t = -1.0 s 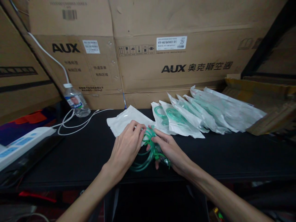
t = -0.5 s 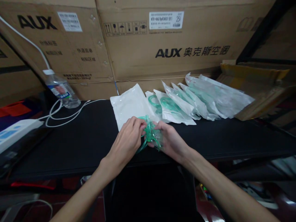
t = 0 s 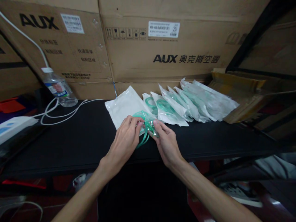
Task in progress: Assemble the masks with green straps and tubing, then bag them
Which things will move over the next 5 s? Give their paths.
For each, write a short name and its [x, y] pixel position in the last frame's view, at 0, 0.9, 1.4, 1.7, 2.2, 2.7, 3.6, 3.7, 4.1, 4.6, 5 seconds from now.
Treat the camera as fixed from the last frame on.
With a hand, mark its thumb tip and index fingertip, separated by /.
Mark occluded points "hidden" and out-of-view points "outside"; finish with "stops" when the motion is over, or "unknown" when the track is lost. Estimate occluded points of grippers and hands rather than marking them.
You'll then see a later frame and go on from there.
green oxygen mask with coiled tubing: [147, 127] [146, 133] [146, 130] [147, 133] [146, 134] [127, 129] [129, 127] [129, 127] [131, 122] [133, 116] [130, 120]
white and clear packaging pouch: [127, 109] [120, 119] [122, 111] [116, 121] [115, 125] [124, 122] [126, 120] [127, 119] [130, 118] [133, 117] [130, 125]
left hand: [141, 124]/[144, 123] [144, 119]/[145, 121] [148, 123]/[150, 125] [147, 124]/[148, 123] [145, 120]/[146, 120] [149, 131]/[151, 132] [146, 128]/[148, 130] [146, 129]/[147, 132] [147, 132]/[150, 134] [156, 137]/[159, 138] [104, 117]/[102, 120]
right hand: [154, 121]/[151, 120] [139, 141]/[153, 116] [144, 130]/[145, 120] [143, 132]/[146, 118] [144, 134]/[151, 125] [144, 134]/[137, 134] [146, 146]/[141, 145] [146, 145]/[141, 141] [143, 144]/[137, 143] [135, 140]/[128, 136] [133, 131]/[130, 135]

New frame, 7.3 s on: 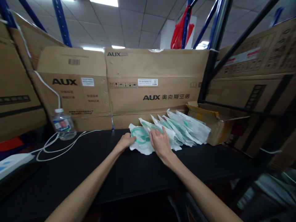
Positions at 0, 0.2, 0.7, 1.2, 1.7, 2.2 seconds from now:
green oxygen mask with coiled tubing: [140, 136] [141, 133] [133, 137] stops
white and clear packaging pouch: [141, 139] [141, 137] [132, 142] stops
left hand: [136, 136]/[134, 134] [142, 135]/[140, 133] [119, 140]/[116, 137] outside outside outside
right hand: [150, 134]/[149, 134] [148, 137]/[147, 133] [137, 161]/[131, 147] [121, 183]/[110, 172] [120, 185]/[110, 174] [120, 185]/[108, 174]

